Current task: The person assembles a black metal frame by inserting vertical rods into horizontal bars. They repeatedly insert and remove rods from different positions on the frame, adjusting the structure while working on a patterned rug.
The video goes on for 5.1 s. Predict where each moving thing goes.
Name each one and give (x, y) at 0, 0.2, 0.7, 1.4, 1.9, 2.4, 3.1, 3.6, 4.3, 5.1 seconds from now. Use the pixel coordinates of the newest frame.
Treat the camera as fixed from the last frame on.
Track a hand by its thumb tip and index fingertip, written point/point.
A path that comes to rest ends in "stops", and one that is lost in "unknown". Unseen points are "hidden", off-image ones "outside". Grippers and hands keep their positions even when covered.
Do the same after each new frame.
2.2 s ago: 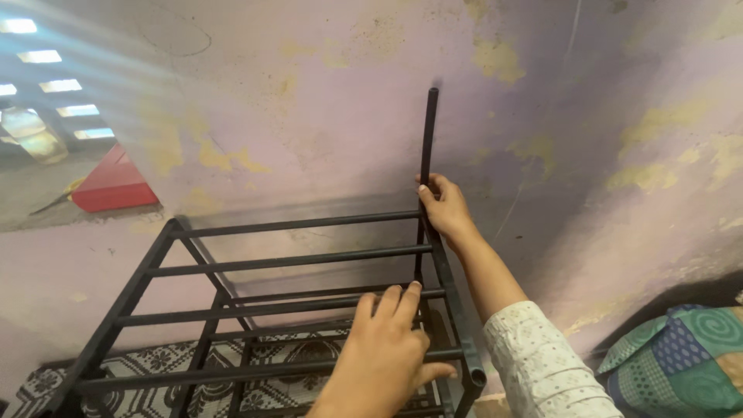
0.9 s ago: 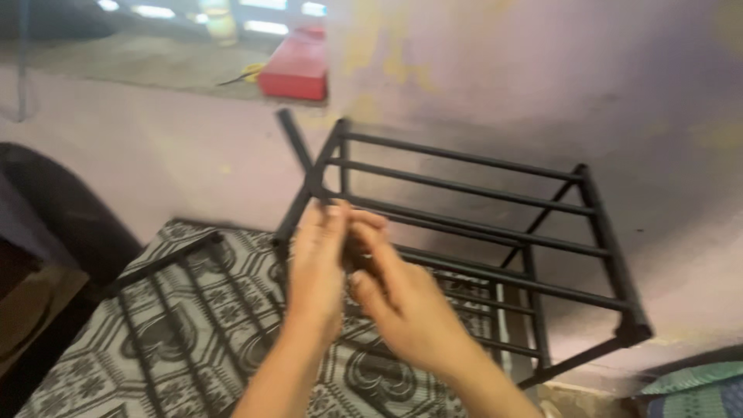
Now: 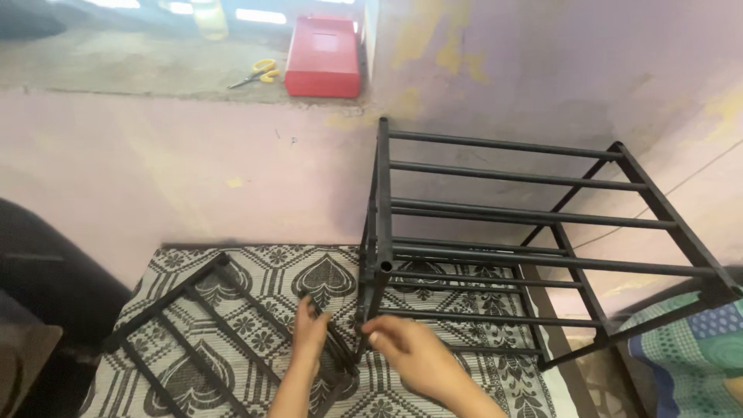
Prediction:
black metal rack frame: (476, 290) (476, 290) (489, 290) (501, 292) (498, 284) (488, 280) (487, 280) (497, 291) (495, 319) (505, 334)
black barred shelf panel: (528, 203) (528, 203) (539, 200) (548, 196) (539, 189) (529, 199) (530, 202) (539, 213) (558, 254) (556, 260)
short black metal rod: (373, 308) (373, 308) (382, 297) (388, 286) stops
short black metal rod: hidden hidden hidden hidden hidden (377, 170) (373, 174) hidden hidden (390, 295)
left hand: (327, 314)/(311, 297) (340, 281)/(348, 257) (379, 272)/(392, 258) (384, 268)/(391, 255) (353, 217)/(348, 206) (379, 180)/(369, 157) (358, 148)/(373, 149) (390, 152)/(391, 167) (438, 237)/(413, 218) (392, 314)/(374, 293)
right hand: (374, 338)/(368, 326) (402, 292)/(396, 278) (394, 255)/(361, 258) (385, 251)/(362, 256) (414, 284)/(404, 279) (395, 201)/(399, 183) (381, 229)/(382, 211) (384, 336)/(379, 323) (459, 406)/(454, 405) outside

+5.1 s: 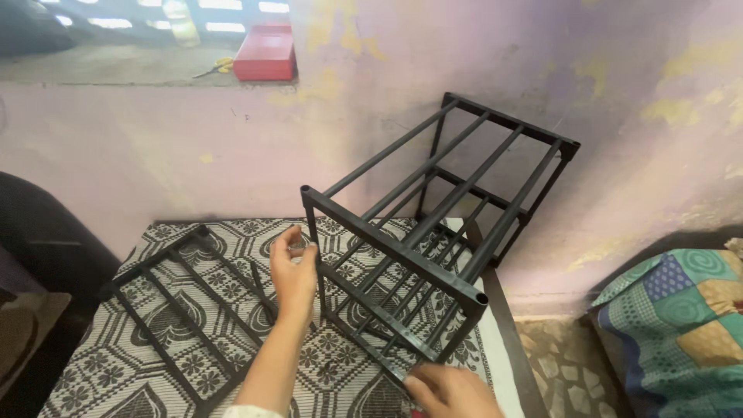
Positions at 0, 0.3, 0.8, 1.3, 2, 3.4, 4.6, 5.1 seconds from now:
black metal rack frame: (418, 267) (416, 279) (411, 270) (406, 264) (410, 265) (418, 262) (403, 272) (416, 266)
black barred shelf panel: (447, 192) (451, 192) (455, 205) (453, 208) (456, 208) (462, 211) (442, 197) (426, 188)
short black metal rod: (459, 337) (459, 337) (459, 337) (459, 337) (459, 337) (459, 337) (459, 337) (393, 319)
short black metal rod: (312, 232) (318, 227) (325, 254) (322, 250) (327, 255) (330, 264) (309, 218) (299, 148)
left hand: (313, 246)/(300, 231) (328, 226)/(323, 218) (335, 234)/(345, 226) (340, 245)/(328, 217) (343, 247)/(342, 227) (337, 234)/(347, 235) (297, 179)/(316, 186) (404, 297)/(394, 301)
right hand: (412, 381)/(416, 374) (341, 249)/(349, 228) (325, 228)/(322, 224) (322, 231)/(319, 222) (322, 232)/(320, 223) (325, 245)/(324, 246) (405, 356)/(425, 334) (371, 330)/(365, 314)

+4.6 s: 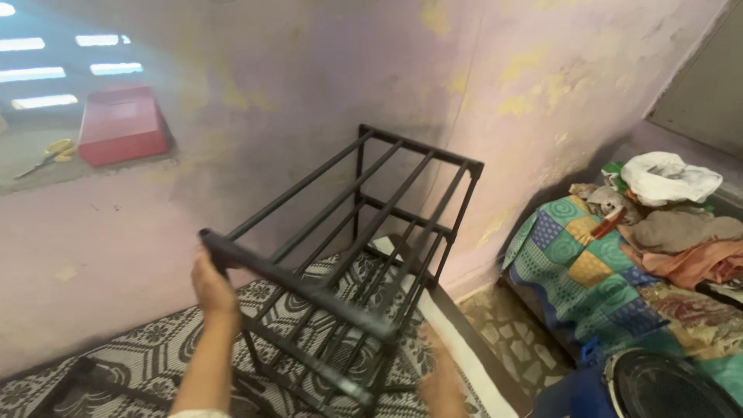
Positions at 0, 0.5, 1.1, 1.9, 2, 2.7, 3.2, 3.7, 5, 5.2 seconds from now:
black metal rack frame: (348, 302) (359, 291) (336, 289) (356, 241) (358, 236) (354, 265) (360, 263) (325, 295) (359, 280) (359, 280)
black barred shelf panel: (360, 215) (344, 212) (308, 189) (313, 175) (315, 173) (320, 173) (319, 186) (285, 219) (186, 180) outside
short black metal rod: (382, 372) (347, 362) (221, 319) hidden hidden hidden hidden hidden hidden hidden
short black metal rod: (226, 284) (213, 202) stops
short black metal rod: (464, 204) (464, 204) (464, 204) (444, 219) (443, 216) (430, 233) hidden hidden (474, 208) (474, 208)
short black metal rod: (359, 166) (359, 166) (359, 166) (359, 166) (359, 166) hidden hidden (381, 178) (394, 154) (394, 154)
left hand: (200, 247)/(226, 247) (366, 328)/(357, 335) (214, 269)/(218, 287) (439, 196)/(423, 192) (438, 182)/(434, 181) (433, 174)/(433, 180) (433, 206)/(431, 210) (437, 201)/(419, 199) (403, 271)/(348, 218) outside
right hand: (384, 386)/(394, 354) (341, 376)/(327, 362) (460, 253)/(470, 235) (447, 204)/(431, 202) (441, 204)/(427, 208) (414, 221)/(411, 213) (411, 224)/(405, 214) (379, 167)/(368, 168) (520, 166)/(495, 139) (430, 246)/(384, 208)

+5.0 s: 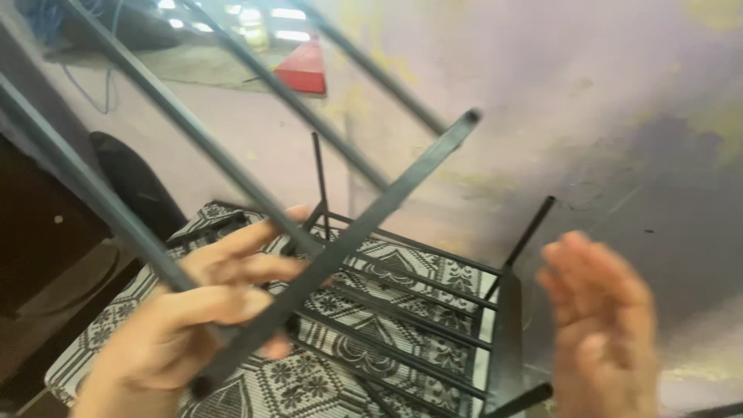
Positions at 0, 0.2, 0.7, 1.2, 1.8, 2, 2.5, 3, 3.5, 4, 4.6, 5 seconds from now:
black metal rack frame: (401, 313) (401, 313) (401, 313) (401, 313) (400, 302) (405, 285) (422, 299) (410, 283) (412, 280) (418, 290) (402, 280) (402, 280)
black barred shelf panel: (221, 128) (127, 189) (136, 281) (213, 296) (200, 290) stops
short black metal rod: hidden hidden (261, 266) (261, 266) (261, 266) (261, 266) (261, 266) (311, 289) (330, 235) (375, 393) (371, 406) (371, 406)
left hand: (247, 306)/(298, 225) (112, 361)/(156, 300) (97, 374)/(122, 363) (198, 343)/(183, 349) (294, 302)/(302, 307) (301, 303)/(309, 306) (319, 324)/(322, 336) (328, 317)/(325, 333) (333, 315)/(325, 335) (337, 320)/(334, 338) (294, 303)/(307, 281) (335, 262)/(320, 238)
right hand: (584, 313)/(595, 247) (358, 315)/(373, 243) (199, 324)/(202, 318) (253, 350)/(264, 337) (381, 310)/(378, 304) (394, 304)/(386, 299) (305, 324)/(313, 310) (295, 276)/(294, 303) (270, 238)/(286, 266) (364, 390)/(372, 395) (333, 256)/(333, 253) (334, 208)/(350, 195)

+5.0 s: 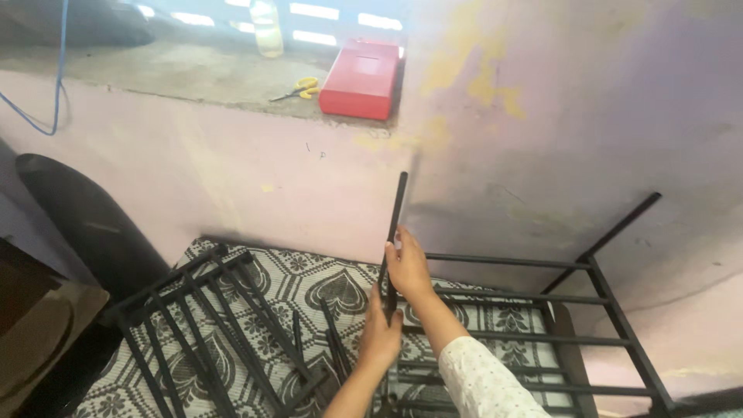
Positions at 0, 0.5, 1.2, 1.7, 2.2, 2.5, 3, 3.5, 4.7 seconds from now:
short black metal rod: (396, 211) (405, 189) (329, 314) (329, 274) stops
short black metal rod: (724, 391) (724, 391) (724, 391) (715, 382) (669, 363) (676, 367) outside (463, 306) hidden
left hand: (399, 310)/(372, 280) (397, 307)/(384, 278) (304, 311)/(310, 319) (580, 395)/(560, 347) (563, 392)/(561, 352) (562, 396)/(566, 352) (562, 405)/(560, 361) (455, 306)/(468, 306) (547, 345)/(526, 301)
right hand: (389, 246)/(401, 228) (384, 212)/(383, 213) (397, 295)/(399, 288) (726, 382)/outside (671, 365)/(652, 365) (676, 370)/(660, 367) outside (490, 342)/(488, 308) (576, 300)/(588, 287)

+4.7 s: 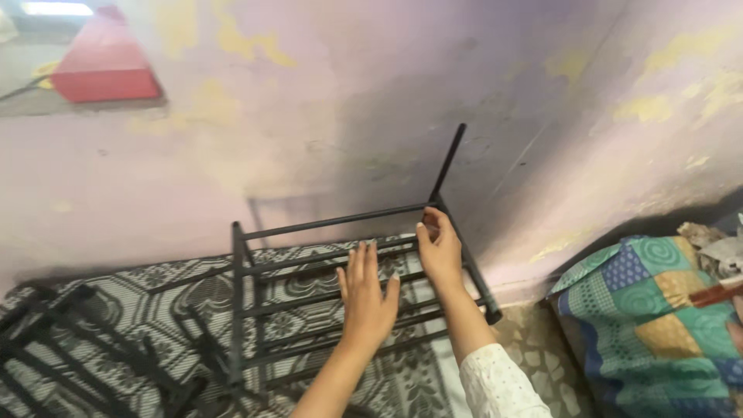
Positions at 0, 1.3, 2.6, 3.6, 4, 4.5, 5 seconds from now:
black metal rack frame: (348, 290) (348, 290) (349, 279) (339, 293) (333, 293) (326, 299) (325, 304)
short black metal rod: (448, 160) (405, 150) hidden hidden hidden hidden hidden
left hand: (395, 278)/(370, 244) (415, 272)/(393, 249) (263, 390)/(255, 336) outside/(218, 371) (459, 321)/(439, 276) (488, 311)/(477, 294) (492, 314)/(470, 275)
right hand: (419, 225)/(428, 209) (404, 179)/(401, 176) (239, 348)/(260, 337) (397, 274)/(403, 256) (457, 316)/(463, 306) (439, 315)/(442, 320) (439, 327)/(439, 322)

